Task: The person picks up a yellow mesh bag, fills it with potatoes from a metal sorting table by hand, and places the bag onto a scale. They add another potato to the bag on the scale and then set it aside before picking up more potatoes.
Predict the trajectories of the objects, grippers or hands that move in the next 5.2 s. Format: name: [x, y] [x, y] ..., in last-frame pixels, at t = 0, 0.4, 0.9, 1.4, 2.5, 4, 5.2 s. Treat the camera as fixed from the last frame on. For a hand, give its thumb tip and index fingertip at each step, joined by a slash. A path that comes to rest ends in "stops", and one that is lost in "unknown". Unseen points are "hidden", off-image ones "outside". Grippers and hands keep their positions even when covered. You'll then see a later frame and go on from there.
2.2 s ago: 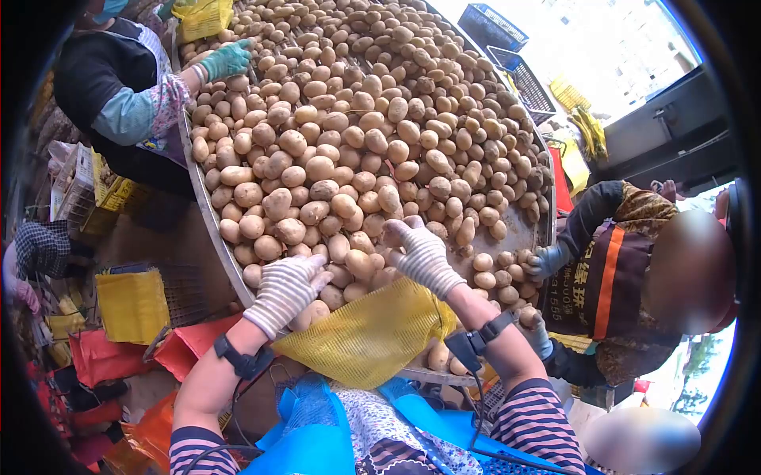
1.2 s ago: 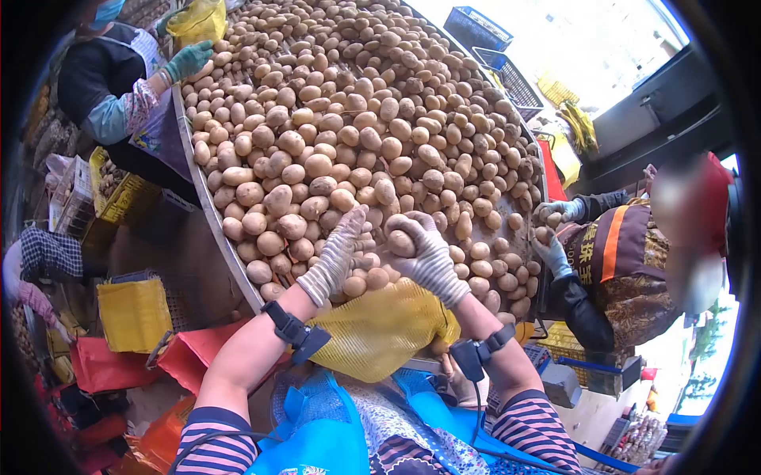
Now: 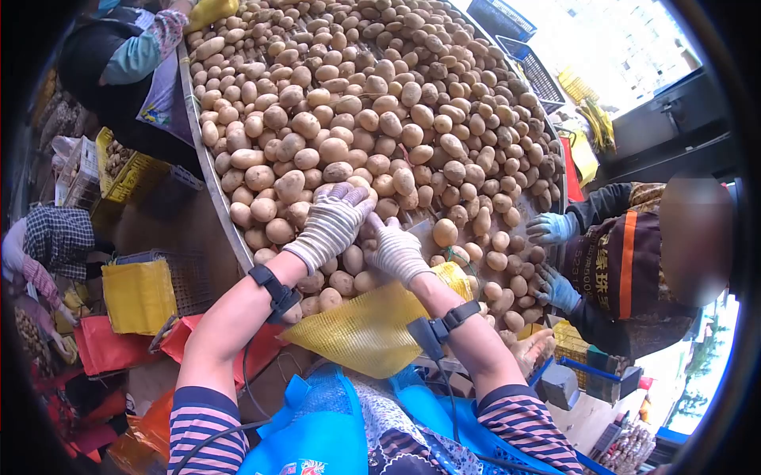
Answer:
handful of potatoes: hidden hidden [403, 199] [442, 192] hidden hidden hidden
left hand: [359, 220]/[368, 205] [386, 215]/[399, 207] [392, 209]/[409, 186] [444, 179]/[434, 197] [187, 372]/[201, 373] [414, 195]/[423, 185] [196, 373]/[199, 369]
right hand: [368, 253]/[370, 217] [387, 270]/[372, 250] [419, 281]/[417, 243] [438, 208]/[454, 185] [191, 367]/[194, 337] [469, 211]/[468, 198] [192, 370]/[188, 338]

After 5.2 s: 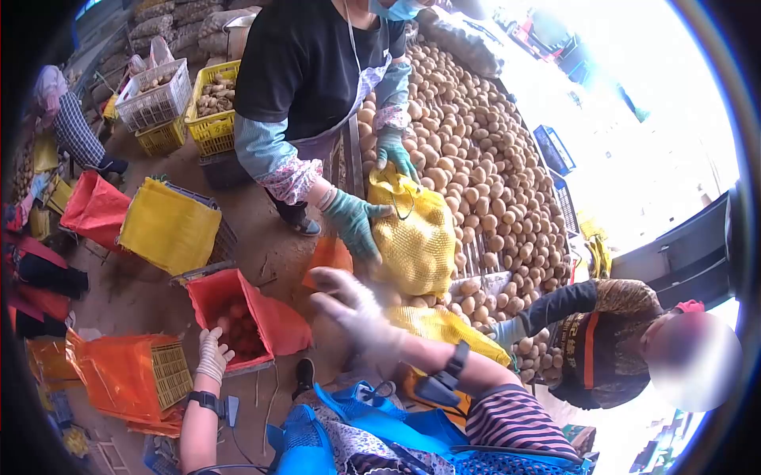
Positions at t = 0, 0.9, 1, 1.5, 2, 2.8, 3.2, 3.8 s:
yellow mesh bag with green drawstring: [413, 237] [473, 214] [487, 219] [500, 246] [492, 284] [533, 289] [524, 274] [504, 314]
left hand: [218, 328]/[216, 327] [362, 263]/[358, 262] [374, 260]/[372, 260] [414, 266]/[413, 262] [488, 266]/[485, 262] [543, 267]/[534, 262] [528, 254]/[517, 257] [524, 270]/[526, 271]
right hand: [315, 299]/[316, 272] [523, 134]/[511, 137] [553, 135]/[538, 134] [587, 188]/[582, 186] [459, 318]/[465, 292] [609, 306]/[612, 289] [540, 269]/[559, 240] [505, 330]/[519, 306]

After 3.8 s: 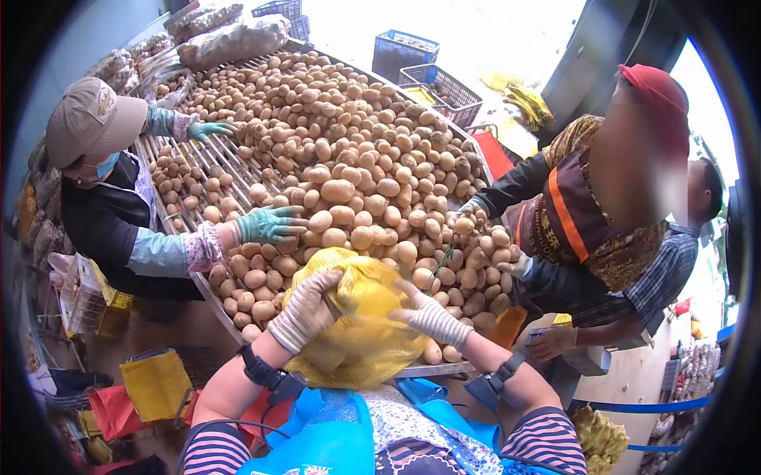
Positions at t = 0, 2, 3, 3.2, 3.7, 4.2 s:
yellow mesh bag with green drawstring: [357, 315] [337, 282] [323, 278] [324, 289] [304, 313] [307, 301]
pair of potatoes: hidden hidden [359, 162] [341, 234] hidden hidden
pair of potatoes: hidden hidden hidden hidden [250, 238] [269, 198]
left hand: [330, 263]/[344, 254] [294, 256]/[320, 253] [287, 254]/[312, 252] [295, 249]/[322, 244] [297, 296]/[313, 298] [286, 283]/[306, 279]
right hand: [390, 315]/[402, 270] [385, 209]/[384, 187] [352, 186]/[358, 158] [339, 263]/[338, 223] [265, 254]/[243, 240] [267, 198]/[268, 174]

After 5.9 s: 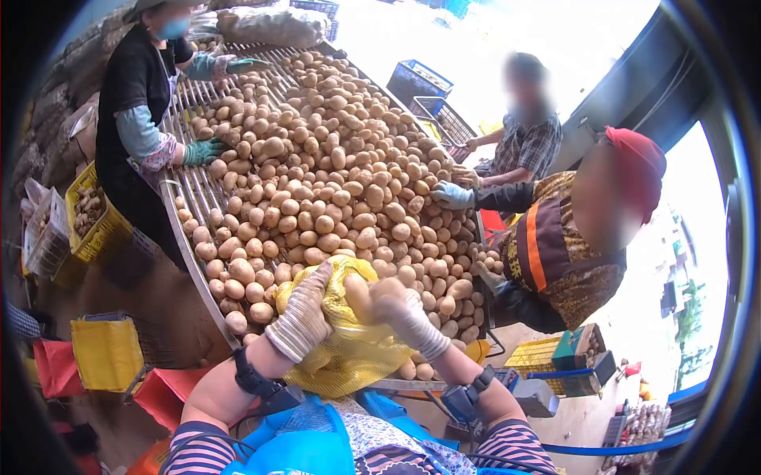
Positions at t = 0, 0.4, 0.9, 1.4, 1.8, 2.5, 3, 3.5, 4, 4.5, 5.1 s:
yellow mesh bag with green drawstring: [345, 323] [304, 260] [330, 238] [320, 236] [303, 224] [333, 285] [304, 275] [292, 252] [303, 256] [297, 281] [294, 262]
pair of potatoes: [373, 297] [308, 261] hidden hidden hidden hidden hidden hidden hidden hidden hidden
pair of potatoes: hidden hidden hidden hidden [333, 143] [361, 201] [304, 261] [295, 249] [298, 247] hidden hidden
round potato: hidden hidden hidden hidden hidden hidden hidden [346, 153] [348, 176] [303, 289] hidden
left hand: [329, 262]/[352, 264] [250, 203]/[284, 206] [294, 192]/[315, 194] [279, 199]/[303, 205] [272, 203]/[293, 215] [291, 223]/[316, 225] [245, 232]/[273, 236] [245, 225]/[266, 231] [254, 219]/[283, 224] [256, 263]/[276, 264] [247, 226]/[270, 230]
right hand: [369, 307]/[368, 283] [317, 243]/[317, 232] [392, 206]/[398, 189] [339, 148]/[343, 136] [327, 153]/[333, 134] [353, 209]/[373, 181] [331, 212]/[334, 209] [333, 182]/[335, 153] [343, 177]/[346, 172] [279, 202]/[279, 190] [266, 201]/[274, 178]

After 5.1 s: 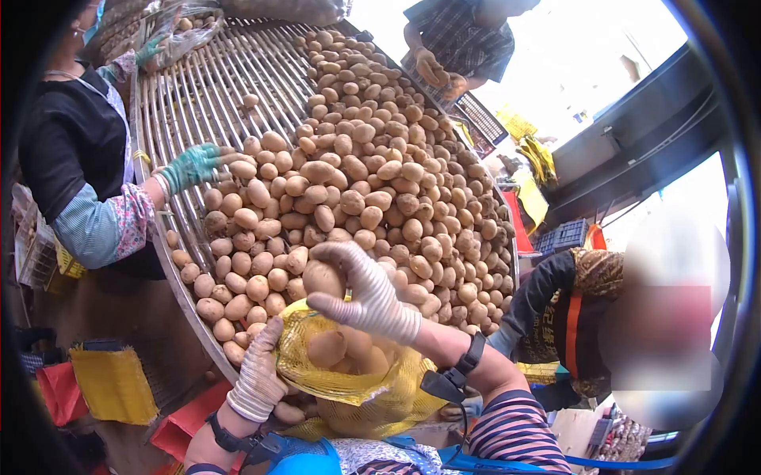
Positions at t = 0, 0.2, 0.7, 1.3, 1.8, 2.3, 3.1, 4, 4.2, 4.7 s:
yellow mesh bag with green drawstring: [347, 366] [361, 360] [364, 398] [384, 357] [400, 392] [398, 373] [412, 445] [394, 360] [391, 375] [359, 356]
round potato: [323, 280] [344, 343] hidden hidden hidden hidden hidden hidden hidden hidden
round potato: hidden hidden hidden [455, 271] [399, 340] hidden hidden hidden hidden hidden
oval potato: hidden hidden hidden hidden hidden [422, 284] [391, 425] hidden hidden hidden
left hand: [277, 319]/[307, 316] [290, 325]/[320, 319] [253, 384]/[287, 362] [307, 323]/[341, 313] [339, 352]/[368, 336] [328, 350]/[355, 335] [344, 437]/[372, 402] [352, 356]/[376, 354] [333, 379]/[355, 373] [313, 354]/[337, 354]
right hand: [309, 303]/[313, 258] [388, 268]/[392, 251] [418, 338]/[424, 331] [461, 268]/[462, 260] [405, 358]/[404, 323] [414, 295]/[430, 277] [407, 445]/[396, 412] [387, 256]/[382, 232] [399, 303]/[395, 281] [377, 186]/[374, 167]

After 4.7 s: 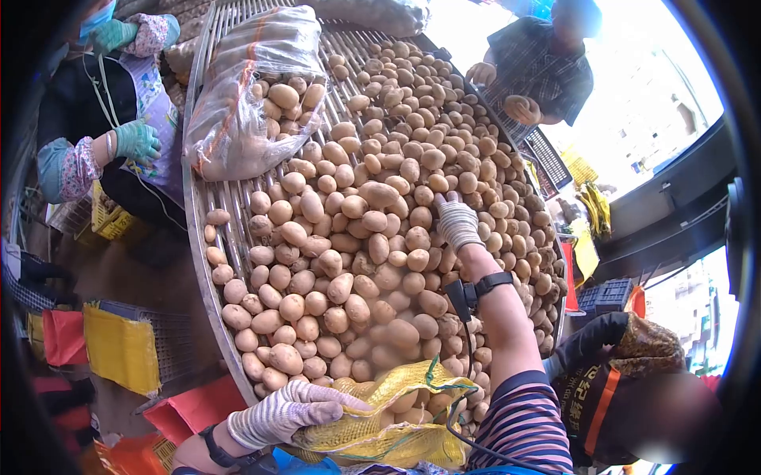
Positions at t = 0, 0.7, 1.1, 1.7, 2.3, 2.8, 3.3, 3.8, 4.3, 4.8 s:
yellow mesh bag with green drawstring: [386, 418] [367, 436] [365, 438] outside [372, 419] [392, 460] [387, 473] outside [402, 466] [384, 387]
oval potato: hidden [381, 209] [385, 199] [391, 451] hidden hidden hidden hidden hidden hidden
oval potato: hidden hidden hidden hidden [414, 220] [466, 295] [376, 458] hidden hidden hidden
left hand: [338, 409]/[363, 408] [334, 409]/[363, 407] [315, 401]/[342, 399] [329, 436]/[366, 432] [330, 397]/[361, 397] [336, 423]/[369, 411] [320, 455]/[355, 439] outside [314, 447]/[346, 425] [308, 404]/[327, 406]
right hand: [440, 221]/[440, 200] [383, 236]/[379, 191] [385, 217]/[376, 191] [404, 454]/[398, 438] [407, 237]/[412, 210] [469, 310]/[477, 265] [414, 474]/[413, 449] outside [497, 354]/[483, 345] [449, 220]/[467, 209]

